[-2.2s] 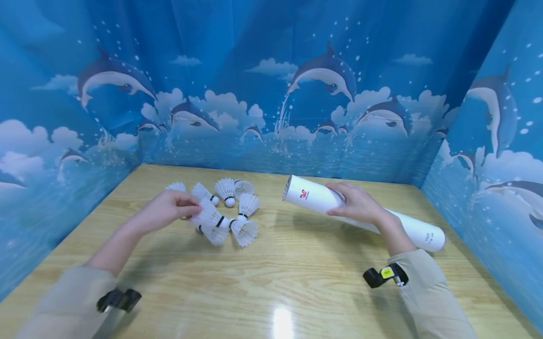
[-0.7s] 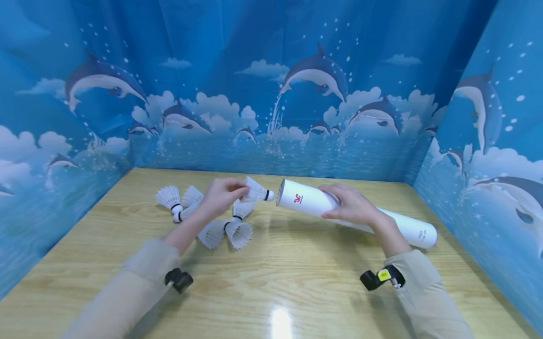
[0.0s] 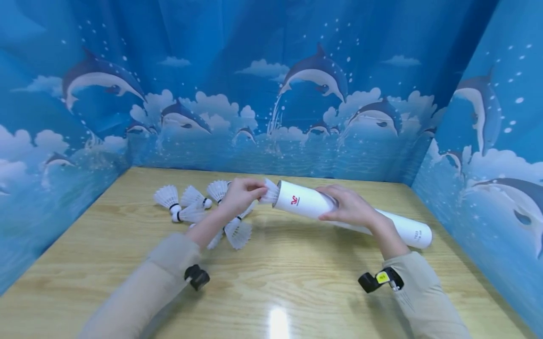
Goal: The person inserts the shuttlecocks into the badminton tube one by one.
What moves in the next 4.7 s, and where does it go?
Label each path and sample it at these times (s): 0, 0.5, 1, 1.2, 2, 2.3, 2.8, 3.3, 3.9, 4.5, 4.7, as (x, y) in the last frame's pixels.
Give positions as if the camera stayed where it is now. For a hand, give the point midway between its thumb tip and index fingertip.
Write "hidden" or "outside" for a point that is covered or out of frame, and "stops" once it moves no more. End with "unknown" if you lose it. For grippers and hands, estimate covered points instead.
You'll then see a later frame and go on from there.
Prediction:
white feather shuttlecock: (213, 238) (213, 238) (213, 238) (213, 238) (213, 238) (213, 238) (213, 238) (213, 238) (213, 238) (198, 238) (195, 238)
left hand: (267, 189) (271, 193) (275, 196) (276, 196) (277, 197) (269, 192) (242, 192) (215, 202) (212, 221) (207, 227) (202, 229)

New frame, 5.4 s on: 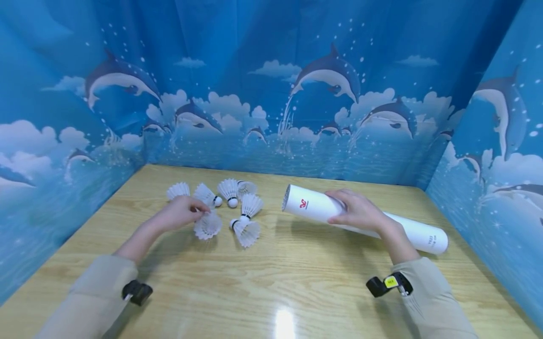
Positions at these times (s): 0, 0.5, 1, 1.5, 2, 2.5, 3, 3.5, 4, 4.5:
white feather shuttlecock: (207, 224) (209, 215) (226, 202) (250, 196) (269, 191) (275, 196) (277, 198) (282, 194) (284, 194) hidden
left hand: (205, 213) (206, 204) (221, 193) (243, 187) (261, 185) (271, 193) (272, 195) (277, 196) (282, 196) (285, 197)

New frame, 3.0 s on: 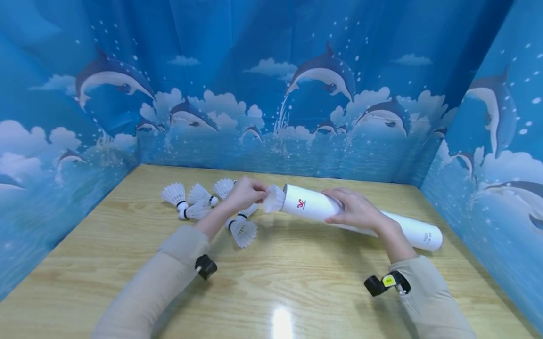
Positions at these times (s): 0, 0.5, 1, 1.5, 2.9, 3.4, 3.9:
left hand: (268, 195) (273, 195) (279, 196) (281, 196) (226, 191) (207, 199) (204, 206)

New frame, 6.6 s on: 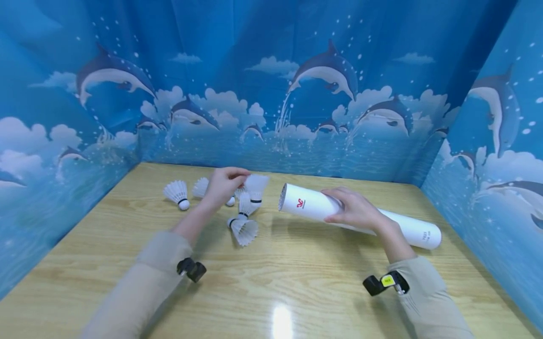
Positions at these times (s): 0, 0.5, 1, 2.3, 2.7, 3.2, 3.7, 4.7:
white feather shuttlecock: (256, 189) (272, 188) (275, 190) (279, 193) (279, 194) (282, 196) hidden hidden
left hand: (247, 174) (261, 174) (263, 177) (274, 194) (275, 197) (280, 203) (280, 203) (272, 203)

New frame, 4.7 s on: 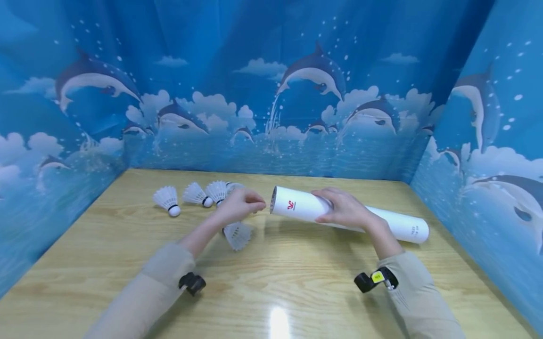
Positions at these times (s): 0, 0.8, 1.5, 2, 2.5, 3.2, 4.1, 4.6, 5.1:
white feather shuttlecock: (237, 235) (237, 236) (233, 239) (228, 232) (222, 226) (224, 208) (258, 197) (263, 199) (265, 203)
left hand: (264, 205) (241, 227) (234, 230) (226, 221) (216, 214) (218, 201) (248, 191) (256, 195) (260, 196)

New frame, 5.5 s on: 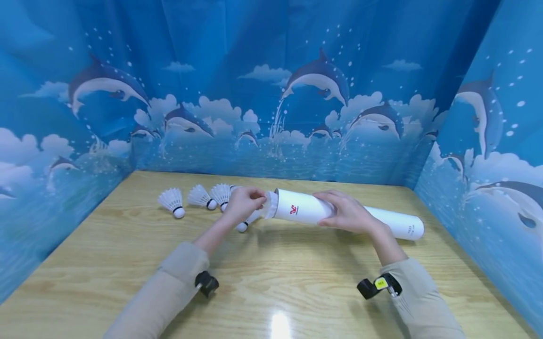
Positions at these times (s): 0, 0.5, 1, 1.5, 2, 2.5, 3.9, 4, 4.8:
white feather shuttlecock: (249, 220) (249, 220) (249, 220) (249, 220) (249, 220) (249, 220) (240, 218) (240, 218) (234, 214)
left hand: (266, 199) (271, 201) (273, 202) (274, 203) (272, 199) (255, 198) (239, 209) (238, 209) (230, 205)

